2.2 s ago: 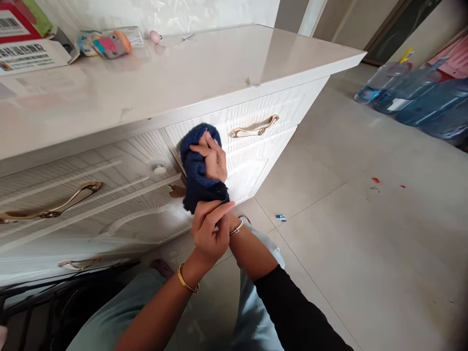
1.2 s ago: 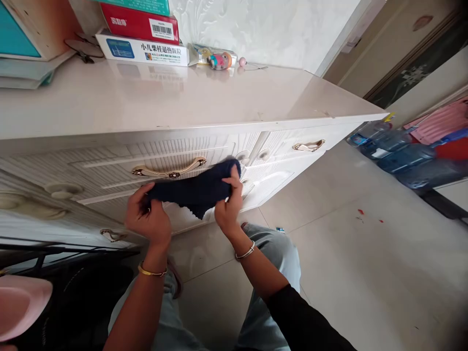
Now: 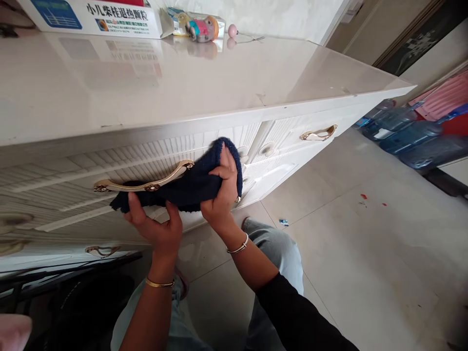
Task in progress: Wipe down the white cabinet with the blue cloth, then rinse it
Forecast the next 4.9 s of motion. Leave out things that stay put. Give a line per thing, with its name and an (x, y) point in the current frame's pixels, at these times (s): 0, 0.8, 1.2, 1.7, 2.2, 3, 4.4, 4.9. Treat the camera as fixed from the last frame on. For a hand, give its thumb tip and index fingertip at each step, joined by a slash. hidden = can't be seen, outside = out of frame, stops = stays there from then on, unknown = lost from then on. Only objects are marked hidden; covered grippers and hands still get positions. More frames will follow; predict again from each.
dark blue cloth: (189, 187) (139, 187) (204, 182) (167, 191) (153, 180) (167, 195) (97, 196) (80, 208)
left hand: (171, 203)/(133, 194) (157, 210)/(117, 197) (192, 201)/(184, 180) (181, 201)/(171, 183) (186, 194)/(180, 179) (175, 199)/(146, 178) (128, 215)/(121, 196) (121, 228)/(107, 210)
right hand: (215, 183)/(208, 177) (107, 212)/(83, 227) (222, 188)/(213, 191) (148, 197)/(135, 208) (136, 205)/(117, 214) (185, 211)/(178, 200) (74, 242)/outside (64, 239)/outside

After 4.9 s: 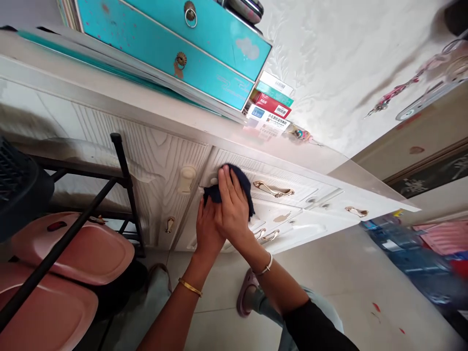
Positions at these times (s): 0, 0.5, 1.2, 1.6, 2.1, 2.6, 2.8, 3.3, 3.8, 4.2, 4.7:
dark blue cloth: (235, 187) (232, 193) (239, 190) (227, 201) (230, 207) (226, 206) (236, 200) (238, 206) (239, 210) (214, 216) (214, 195)
left hand: (226, 210)/(225, 195) (228, 212)/(225, 196) (222, 214)/(223, 201) (222, 216)/(221, 204) (222, 216)/(214, 194) (240, 207)/(233, 185) (241, 203)/(228, 181) (250, 199)/(233, 174) (229, 208)/(215, 190) (182, 203)/(181, 200) (203, 196)/(202, 192)
right hand: (223, 199)/(223, 171) (229, 205)/(229, 177) (223, 205)/(234, 177) (221, 207)/(232, 178) (240, 221)/(256, 199) (251, 227)/(247, 223) (257, 228)/(253, 221) (265, 239)/(257, 230) (260, 233)/(262, 230) (254, 211)/(257, 211) (231, 177)/(228, 176)

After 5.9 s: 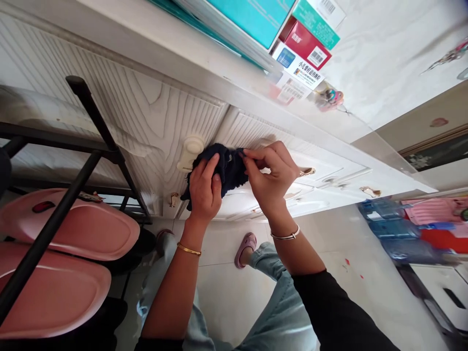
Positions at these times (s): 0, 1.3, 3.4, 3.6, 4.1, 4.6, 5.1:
dark blue cloth: (221, 170) (221, 161) (202, 179) (194, 201) (192, 191) (193, 192) (204, 206)
white drawer with gold handle: (296, 167) (296, 167) (296, 180) stops
left hand: (220, 179)/(218, 153) (228, 177)/(218, 146) (225, 183)/(219, 152) (214, 200)/(204, 178) (210, 188)/(205, 160) (209, 193)/(205, 166) (231, 207)/(233, 185)
right hand: (250, 151)/(245, 158) (232, 173)/(231, 154) (286, 183)/(294, 184) stops

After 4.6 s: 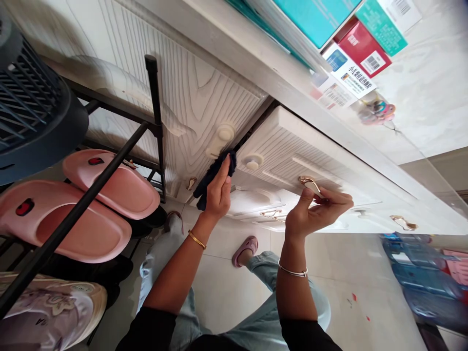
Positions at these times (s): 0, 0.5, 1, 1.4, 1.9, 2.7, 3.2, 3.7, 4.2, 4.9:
dark blue cloth: (214, 175) (220, 192) (234, 176) (246, 164) (250, 165) (289, 148) (284, 147) (329, 180) (287, 167) (295, 196)
white drawer with gold handle: (316, 186) (316, 185) (311, 172) (317, 170) stops
left hand: (228, 179)/(230, 154) (244, 199)/(250, 179) unknown
right hand: (307, 187)/(317, 193) (308, 186)/(317, 190) (307, 173)/(310, 175) (306, 174)/(309, 175) (309, 176)/(311, 176) (310, 181)/(305, 170) (307, 186)/(304, 171) (294, 241)/(322, 230) (286, 255)/(298, 244) (298, 267)/(301, 257)

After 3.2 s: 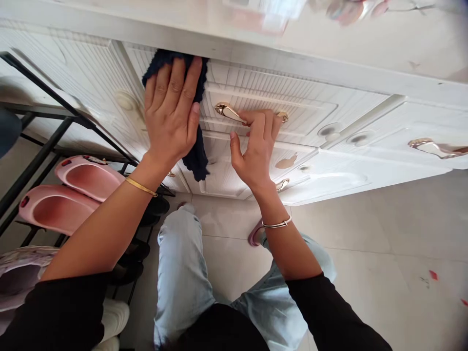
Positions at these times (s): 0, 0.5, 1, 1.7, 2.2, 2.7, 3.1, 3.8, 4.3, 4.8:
dark blue cloth: (179, 98) (259, 119) (192, 118) (247, 152) (216, 147) (182, 148) (247, 161) (231, 173) (254, 155) (248, 158)
left hand: (196, 106)/(195, 62) (294, 125)/(323, 106) (201, 124)/(223, 99) (241, 145)/(264, 136) (222, 151)/(236, 141) (185, 150)/(196, 129) (251, 159)/(269, 151) (240, 169)/(250, 156) (258, 167)/(264, 149) (248, 164)/(250, 153)
right hand: (234, 133)/(232, 118) (251, 199)/(263, 178) (257, 219)/(261, 203) (278, 231)/(279, 219) (248, 227)/(246, 216) (241, 230)/(240, 219) (246, 239)/(244, 229) (257, 247)/(256, 237) (255, 242)/(255, 232) (252, 165)/(263, 160)

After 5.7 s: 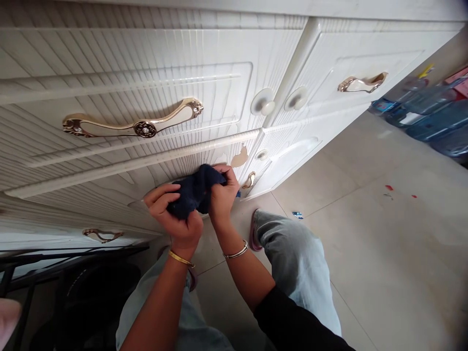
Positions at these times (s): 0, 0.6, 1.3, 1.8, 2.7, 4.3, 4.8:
dark blue cloth: (196, 191) (201, 187) (209, 185) (208, 182) (206, 189) (206, 185) (187, 174)
left hand: (189, 202)/(182, 198) (195, 209)/(192, 203) (206, 206)/(206, 202) (209, 203)/(209, 199) (204, 208)/(204, 205) (193, 207)/(189, 200) (150, 209)/(147, 194)
right hand: (212, 175)/(214, 173) (213, 170)/(213, 174) (217, 170)/(218, 174) (215, 170)/(216, 173) (213, 168)/(213, 169) (231, 163)/(229, 162) (165, 174)/(148, 169)

